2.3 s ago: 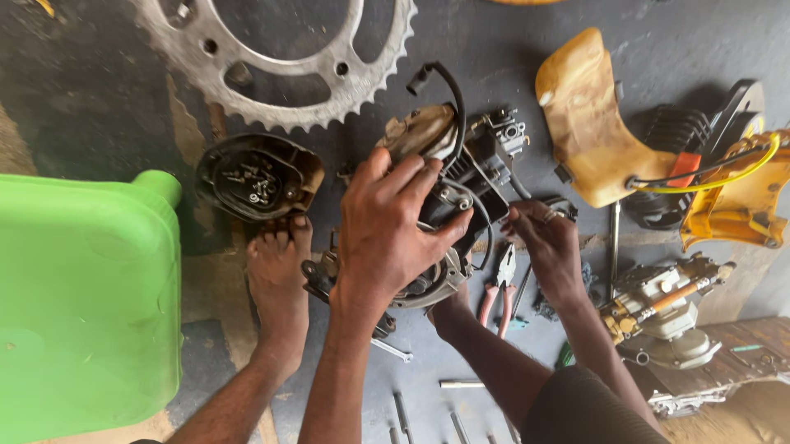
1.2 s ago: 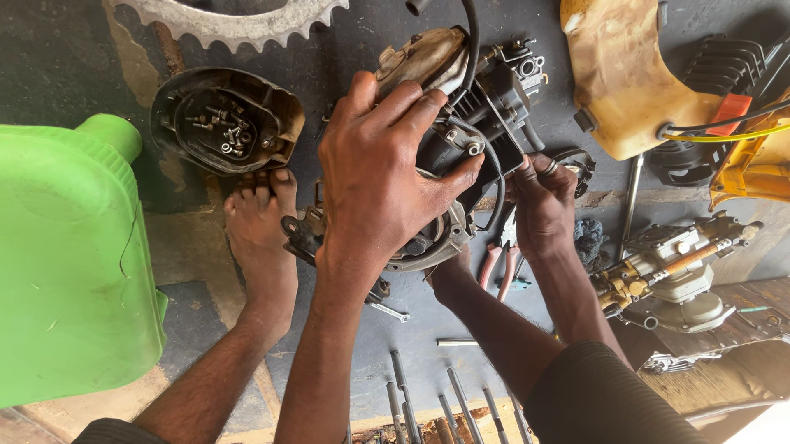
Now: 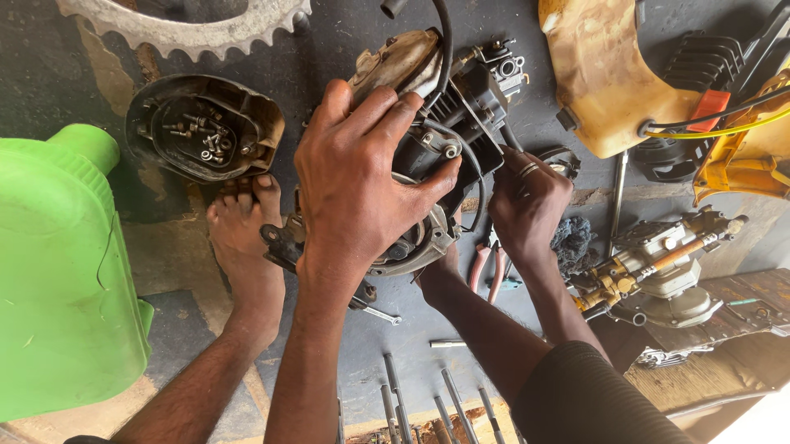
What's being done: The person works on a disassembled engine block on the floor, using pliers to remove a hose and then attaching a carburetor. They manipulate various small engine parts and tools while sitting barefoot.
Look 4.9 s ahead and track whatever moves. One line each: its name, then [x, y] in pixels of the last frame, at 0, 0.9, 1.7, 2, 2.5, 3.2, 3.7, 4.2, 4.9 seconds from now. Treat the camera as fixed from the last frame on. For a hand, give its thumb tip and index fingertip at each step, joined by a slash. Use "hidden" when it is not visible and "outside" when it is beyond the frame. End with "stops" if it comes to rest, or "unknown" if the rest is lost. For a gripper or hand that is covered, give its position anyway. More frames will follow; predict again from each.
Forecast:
small engine block with black ignition cable: [410, 160] [411, 156] [416, 157] [418, 156] [421, 154] [425, 155] [431, 151] stops
left hand: [452, 161]/[413, 95] [454, 158]/[414, 89] [459, 159]/[423, 93] [463, 161]/[423, 96] [464, 167]/[424, 99] [474, 160]/[432, 95] [486, 161]/[440, 93] [491, 157]/[449, 89] [489, 155]/[444, 88]
right hand: [508, 165]/[500, 149] [505, 168]/[498, 155] [506, 166]/[508, 184] [510, 163]/[505, 169] [518, 166]/[511, 175] [507, 187]/[491, 188] [502, 182]/[501, 183] stops

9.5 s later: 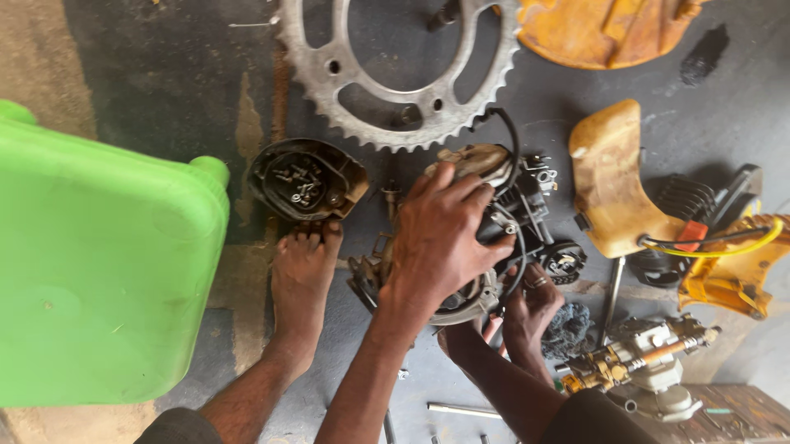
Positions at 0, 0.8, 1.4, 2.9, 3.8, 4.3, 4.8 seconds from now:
pink-handled pliers: [495, 326] [495, 326] [495, 326] [512, 321] [536, 300] stops
right hand: [514, 268]/[508, 276] [509, 271]/[512, 256] [498, 267]/[504, 251] [450, 269]/[449, 253] [432, 279]/[436, 262] [543, 331]/[535, 300] [531, 335]/[519, 314]

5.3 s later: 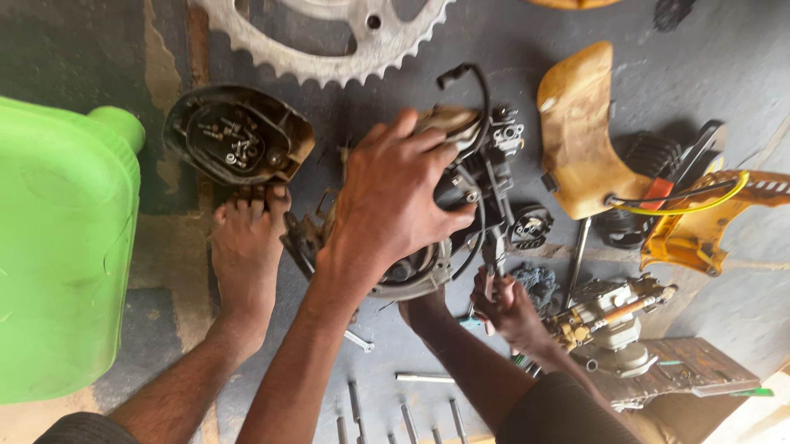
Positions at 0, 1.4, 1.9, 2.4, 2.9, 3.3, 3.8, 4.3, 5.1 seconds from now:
pink-handled pliers: [496, 269] [507, 255] [469, 273] stops
left hand: [468, 216]/[443, 154] [464, 213]/[435, 161] [459, 204]/[432, 152] [458, 208]/[431, 156] [461, 211]/[432, 158] [459, 215]/[432, 163] [457, 224]/[431, 169] [466, 223]/[440, 167] [454, 216]/[424, 165]
right hand: [473, 306]/[472, 295] [494, 272]/[520, 255] [459, 278]/[478, 261] [495, 209]/[486, 218] [490, 214]/[487, 216] [487, 222]/[480, 208] [486, 229]/[478, 215] [485, 235]/[481, 221] [486, 285]/[486, 284]

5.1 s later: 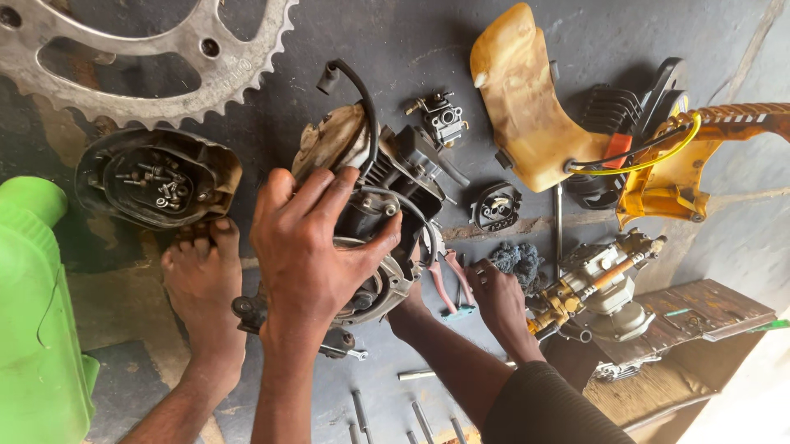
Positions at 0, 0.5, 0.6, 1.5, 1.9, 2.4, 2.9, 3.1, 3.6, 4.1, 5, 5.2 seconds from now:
small engine block with black ignition cable: [358, 220] [356, 219] [357, 220] [359, 219] [360, 220] [362, 220] [370, 215] [374, 210] [387, 195] stops
teal-handled screwdriver: [459, 300] [459, 300] [460, 296] [529, 282] [465, 252] [458, 242] [445, 232] [444, 235] [457, 225] [454, 211] [442, 183] [421, 165]
left hand: [398, 217]/[353, 171] [398, 221]/[357, 173] [397, 221]/[356, 172] [403, 218]/[362, 169] [403, 218]/[362, 168] [412, 220]/[374, 174] [423, 212]/[388, 166] [434, 201]/[397, 162] [430, 164]/[407, 136] [432, 172]/[411, 144] [428, 173]/[411, 147] [437, 181]/[409, 141]
right hand: [471, 269]/[473, 267] [457, 278]/[459, 275] [465, 268]/[469, 258] [554, 291]/[568, 271] [511, 284]/[506, 261] [502, 333]/[477, 268] [513, 288]/[475, 253] [512, 265]/[484, 247] [526, 227]/[514, 215] [528, 209]/[510, 202] [480, 196]/[473, 176] [448, 169]/[449, 161]

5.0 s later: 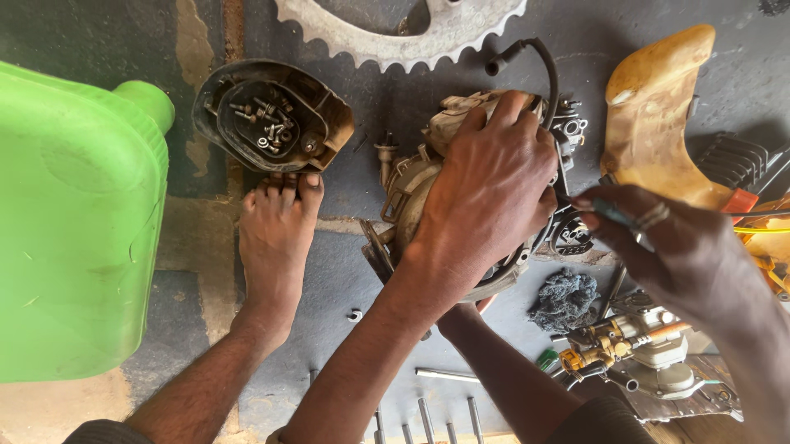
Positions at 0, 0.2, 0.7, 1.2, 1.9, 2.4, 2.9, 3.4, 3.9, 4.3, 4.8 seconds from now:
small engine block with black ignition cable: [481, 200] [478, 201] [471, 202] [471, 207] [466, 204] [473, 206] [478, 203] [475, 205] [475, 206] [471, 203] [460, 205]
teal-handled screwdriver: [592, 205] [590, 183] [572, 157] [566, 152] [556, 141] [568, 155] [588, 261] [605, 348] stops
left hand: [533, 185]/[524, 153] [541, 195]/[524, 147] [538, 199]/[513, 157] [531, 205]/[505, 151] [512, 193]/[496, 137] [519, 195]/[509, 137] [515, 193]/[506, 126] [511, 190]/[503, 122] [510, 194]/[504, 124] [505, 192]/[488, 136] [493, 190]/[486, 131]
right hand: [588, 223]/[587, 200] [571, 188]/[570, 179] [557, 149]/[573, 170] [533, 141]/[551, 158] [512, 127]/[520, 150] [518, 133]/[515, 158] [520, 275]/[520, 280] [495, 246]/[521, 222] [482, 226]/[515, 201] [481, 222]/[512, 195] [505, 211]/[501, 196]

